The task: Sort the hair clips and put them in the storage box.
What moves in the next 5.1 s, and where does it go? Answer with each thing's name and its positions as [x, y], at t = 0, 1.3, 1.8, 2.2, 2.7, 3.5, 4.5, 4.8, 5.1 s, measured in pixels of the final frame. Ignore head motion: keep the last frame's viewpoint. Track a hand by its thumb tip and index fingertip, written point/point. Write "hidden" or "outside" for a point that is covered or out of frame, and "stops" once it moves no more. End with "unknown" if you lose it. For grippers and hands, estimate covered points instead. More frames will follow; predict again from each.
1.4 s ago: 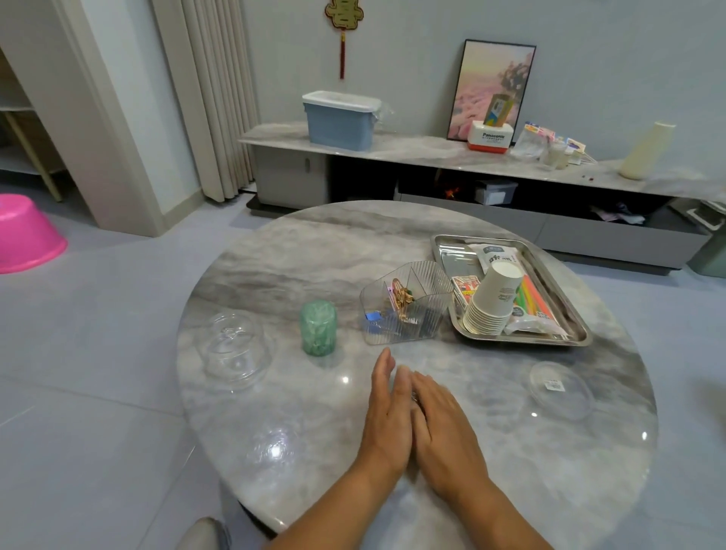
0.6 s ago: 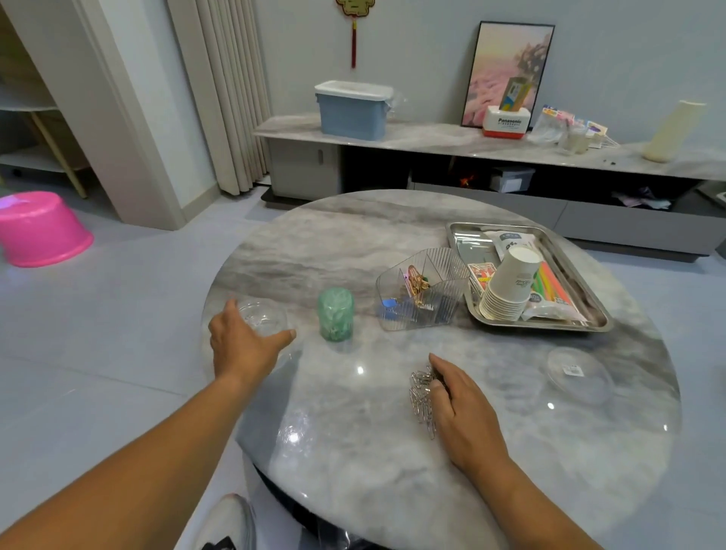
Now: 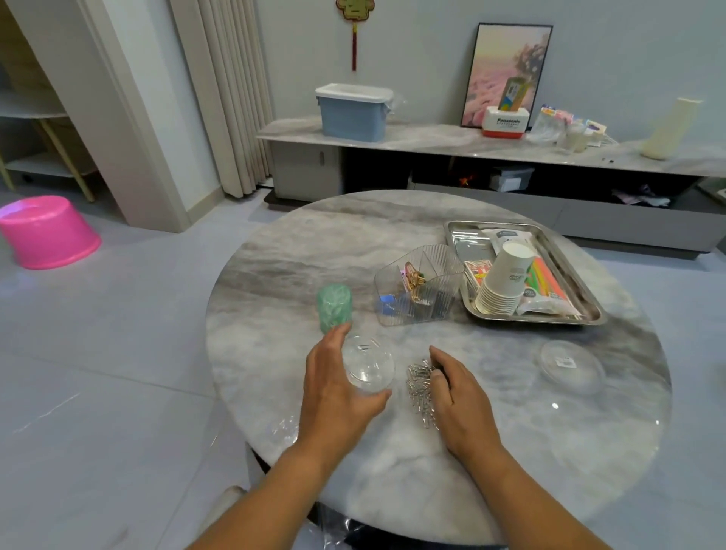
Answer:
clear round plastic jar: [366, 365] [371, 352] [386, 351] [377, 354] [377, 354] [369, 350] [381, 354] [376, 354] [373, 351]
bunch of silver paper clips: [421, 391] [412, 365] [435, 321] [386, 360] [386, 363] [378, 357] [393, 362] [386, 361] [378, 362]
left hand: [391, 393]/[347, 324] [348, 338]/[378, 345] [361, 334]/[389, 345] [361, 337]/[396, 348] [356, 337]/[388, 346] [340, 348]/[373, 342] [359, 342]/[386, 349] [347, 343]/[379, 350] [333, 337]/[368, 346]
right hand: [437, 372]/[432, 346] [410, 357]/[422, 364] [450, 288]/[447, 316] [394, 299]/[402, 321] [384, 319]/[388, 314] [402, 378]/[408, 347] [418, 271]/[417, 310] [390, 290]/[393, 308] [401, 336]/[388, 330]

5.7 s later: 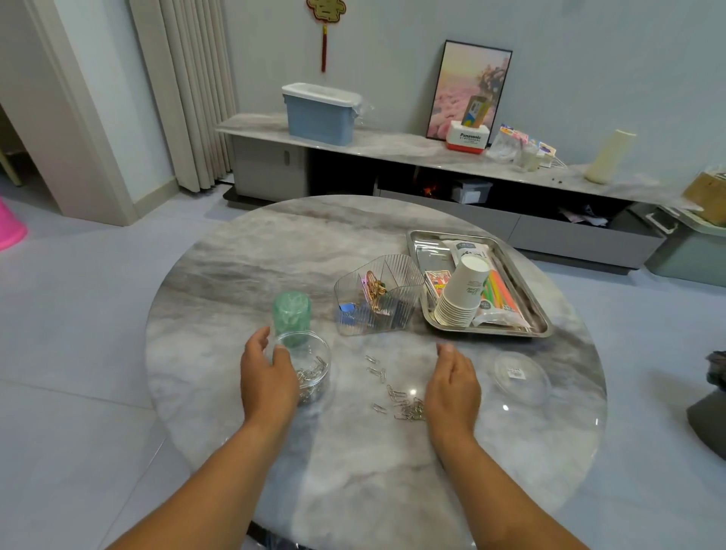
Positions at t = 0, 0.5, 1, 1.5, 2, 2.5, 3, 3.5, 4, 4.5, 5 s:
bunch of silver paper clips: [307, 375] [293, 381] stops
left hand: [275, 349]/[266, 327] [353, 405]/[376, 365] [347, 396]/[363, 357] [366, 410]/[373, 363] [357, 408]/[359, 360] [353, 400]/[356, 359] [347, 405]/[349, 356] [339, 400]/[343, 356] [342, 406]/[357, 372] [340, 396]/[341, 358] [378, 436]/[370, 379]
right hand: [450, 349]/[434, 348] [373, 364]/[361, 350] [379, 430]/[382, 370] [393, 399]/[384, 396] [373, 345]/[369, 341] [375, 330]/[355, 329] [392, 439]/[379, 400] [384, 405]/[386, 399] [308, 333]/[303, 333] [357, 366]/[335, 355] [418, 442]/[401, 387]

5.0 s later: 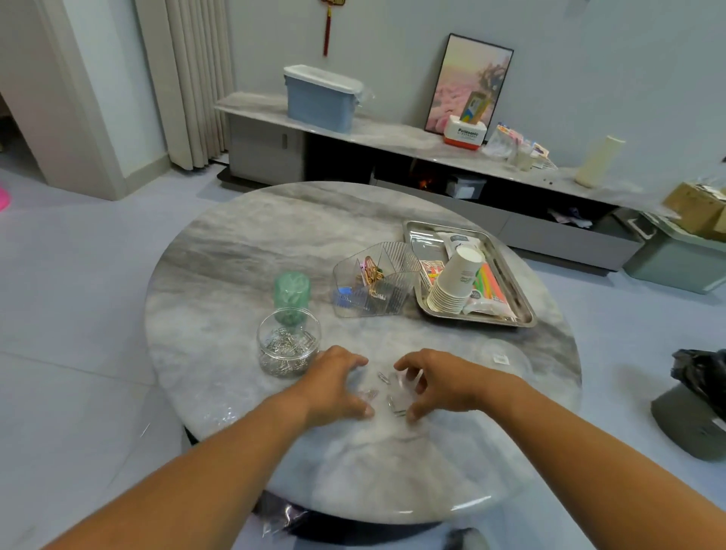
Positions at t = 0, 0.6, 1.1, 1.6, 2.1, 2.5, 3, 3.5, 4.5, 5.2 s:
clear round plastic jar: [288, 342] [288, 342] [288, 342] [321, 356] [333, 356] [334, 337] [334, 337] [334, 337] [382, 362] [370, 362]
clear round lid with label: [504, 362] [504, 362] [504, 362] [504, 362] [504, 362] [504, 362] [504, 362] [504, 362] [428, 339] [377, 351]
bunch of silver paper clips: [288, 353] [288, 353] [288, 353] [324, 362] [334, 359] [333, 342] [333, 342] [333, 342] [381, 367] [360, 371]
left hand: [372, 410]/[365, 358] [366, 385]/[364, 381] [296, 323]/[295, 327] [325, 383]/[319, 377] [326, 376]/[318, 349] [355, 383]/[361, 369] [352, 390]/[355, 388] [334, 316]/[335, 317] [397, 405]/[356, 326] [376, 402]/[373, 333]
right hand: [408, 416]/[394, 367] [394, 380]/[390, 385] [383, 381]/[372, 380] [391, 396]/[389, 389] [359, 335]/[361, 332] [405, 410]/[401, 400] [363, 326]/[367, 328] [447, 330]/[447, 324] [411, 330]/[424, 312] [360, 379]/[360, 322]

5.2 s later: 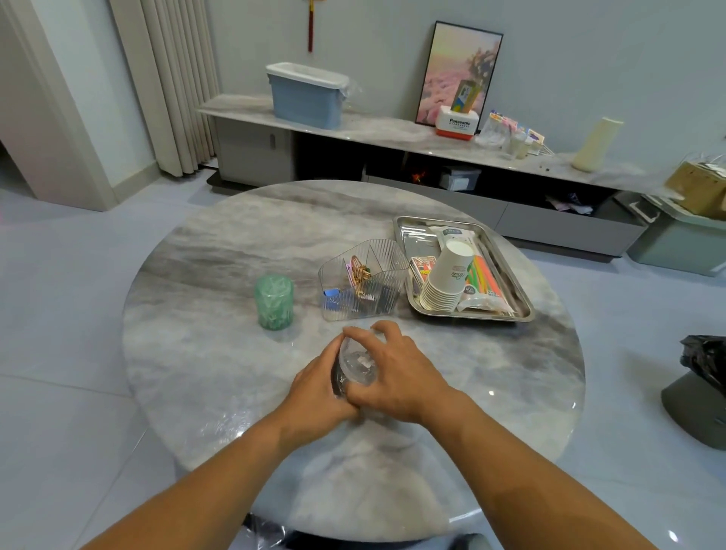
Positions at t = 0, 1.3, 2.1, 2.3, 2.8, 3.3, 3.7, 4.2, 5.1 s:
clear round plastic jar: [354, 370] [356, 329] [366, 306] [358, 314] [358, 274] [416, 253] [425, 283] [417, 286] [424, 285]
clear round lid with label: [361, 357] [361, 307] [368, 283] [360, 292] [362, 250] [424, 224] [429, 264] [422, 270] [425, 273]
bunch of silver paper clips: [343, 380] [363, 333] [370, 308] [361, 316] [360, 277] [415, 266] [421, 296] [414, 294] hidden
stainless steel tray: [463, 270] [464, 269] [458, 298] [462, 326] [454, 351] stops
stack of white paper cups: [446, 277] [449, 275] [454, 309] [445, 334] [423, 364] stops
pack of colorful straws: [479, 274] [479, 274] [482, 301] [484, 329] stops
small colorful card box: [423, 268] [424, 268] [419, 300] [415, 321] [412, 327] [409, 333] [409, 333] [409, 333] [411, 319]
clear ribbed storage box with hair clips: [362, 280] [362, 280] [362, 280] [362, 280] [362, 280] [362, 280] [362, 280] [362, 280] [361, 265]
left hand: [364, 411]/[360, 337] [378, 355]/[338, 297] [385, 333]/[367, 290] [378, 333]/[351, 297] [390, 292]/[338, 258] [422, 283]/[377, 221] [395, 336]/[399, 309] [382, 327]/[388, 304] [343, 285]/[346, 285]
right hand: [346, 388]/[345, 326] [407, 307]/[402, 302] [424, 356]/[422, 345] [405, 381]/[402, 368] [405, 321]/[401, 310] [439, 219]/[436, 250] [440, 262]/[442, 277] [429, 279]/[437, 289] [406, 327]/[419, 322]

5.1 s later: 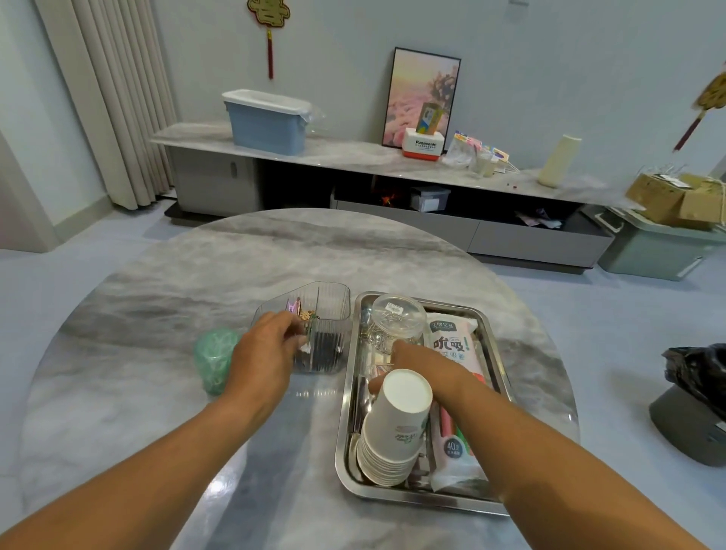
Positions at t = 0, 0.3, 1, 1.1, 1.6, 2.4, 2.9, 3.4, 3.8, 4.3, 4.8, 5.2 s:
clear round plastic jar: [396, 327] [396, 327] [424, 293] [428, 288] [449, 263] [453, 279] [417, 288] [404, 313] [398, 348] [386, 400] hidden hidden
clear round lid with label: [398, 313] [398, 313] [425, 274] [429, 268] [450, 239] [432, 255] [418, 266] [405, 290] [403, 324] hidden hidden hidden
bunch of silver paper clips: hidden hidden hidden hidden [447, 273] [451, 292] hidden hidden hidden hidden hidden hidden
stack of white paper cups: [394, 426] [394, 426] [394, 426] [394, 426] [394, 426] [394, 426] [394, 426] [398, 413] [315, 352] [296, 368] [363, 414] [386, 421]
small colorful card box: [383, 366] [406, 289] [435, 256] [439, 251] [458, 229] [464, 247] [434, 255] [419, 278] [421, 310] [394, 369] [396, 369] [394, 359]
clear ribbed storage box with hair clips: [309, 327] [316, 303] [364, 300] [362, 301] [397, 308] [404, 311] [400, 324] stops
left hand: [301, 336]/[304, 336] [307, 310]/[313, 306] [342, 311]/[344, 306] [341, 319]/[338, 310] [384, 320]/[375, 312] [423, 296]/[417, 298] [364, 376]/[389, 344] [423, 479]/[402, 387] [353, 405]/[319, 342] [333, 422]/[300, 363] [380, 479]/[365, 386] [403, 487]/[385, 402]
right hand: [378, 376]/[392, 367] [391, 285]/[407, 266] [376, 348]/[374, 295] [372, 341]/[372, 301] [430, 257]/[448, 212] [437, 274]/[455, 225] [407, 290]/[421, 227] [390, 317]/[404, 248] [389, 346]/[407, 276] [356, 410]/[386, 338] [383, 433]/[389, 342] [413, 423]/[410, 341]

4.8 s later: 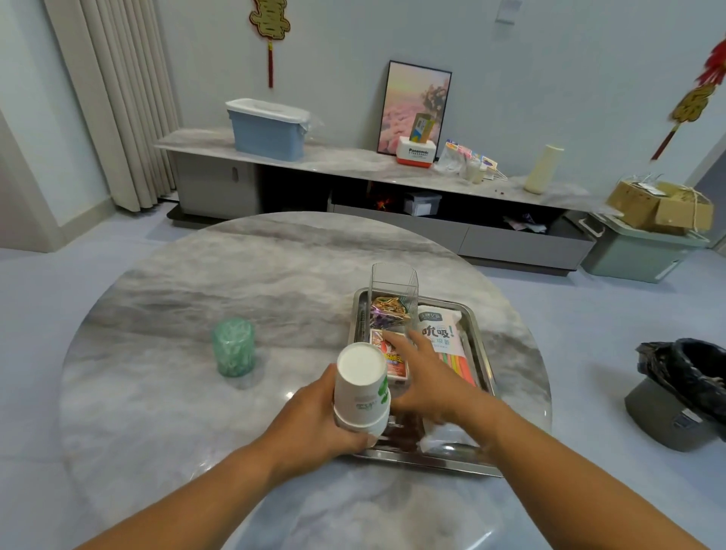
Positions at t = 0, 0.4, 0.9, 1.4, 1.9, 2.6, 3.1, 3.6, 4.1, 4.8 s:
stack of white paper cups: [362, 389] [382, 395] [379, 390] [380, 389] [385, 397] [388, 398] [386, 392] [385, 390] [385, 392] [381, 401]
small colorful card box: [390, 353] [388, 344] [388, 344] [388, 344] [388, 344] [387, 347] [388, 338] [398, 347] [395, 350] [398, 356]
left hand: [377, 441]/[363, 365] [396, 448]/[381, 379] [398, 426]/[390, 371] [395, 436]/[368, 384] [405, 444]/[363, 394] [403, 447]/[372, 387] [415, 427]/[375, 375] [414, 432]/[380, 383] [417, 449]/[377, 361] [273, 358]/[207, 314]
right hand: [379, 407]/[384, 330] [404, 399]/[403, 329] [399, 364]/[416, 353] [422, 411]/[449, 374] [415, 381]/[414, 393] [376, 357]/[408, 366] [358, 352]/[406, 348] [412, 386]/[393, 325] [406, 402]/[404, 318] [406, 402]/[409, 339]

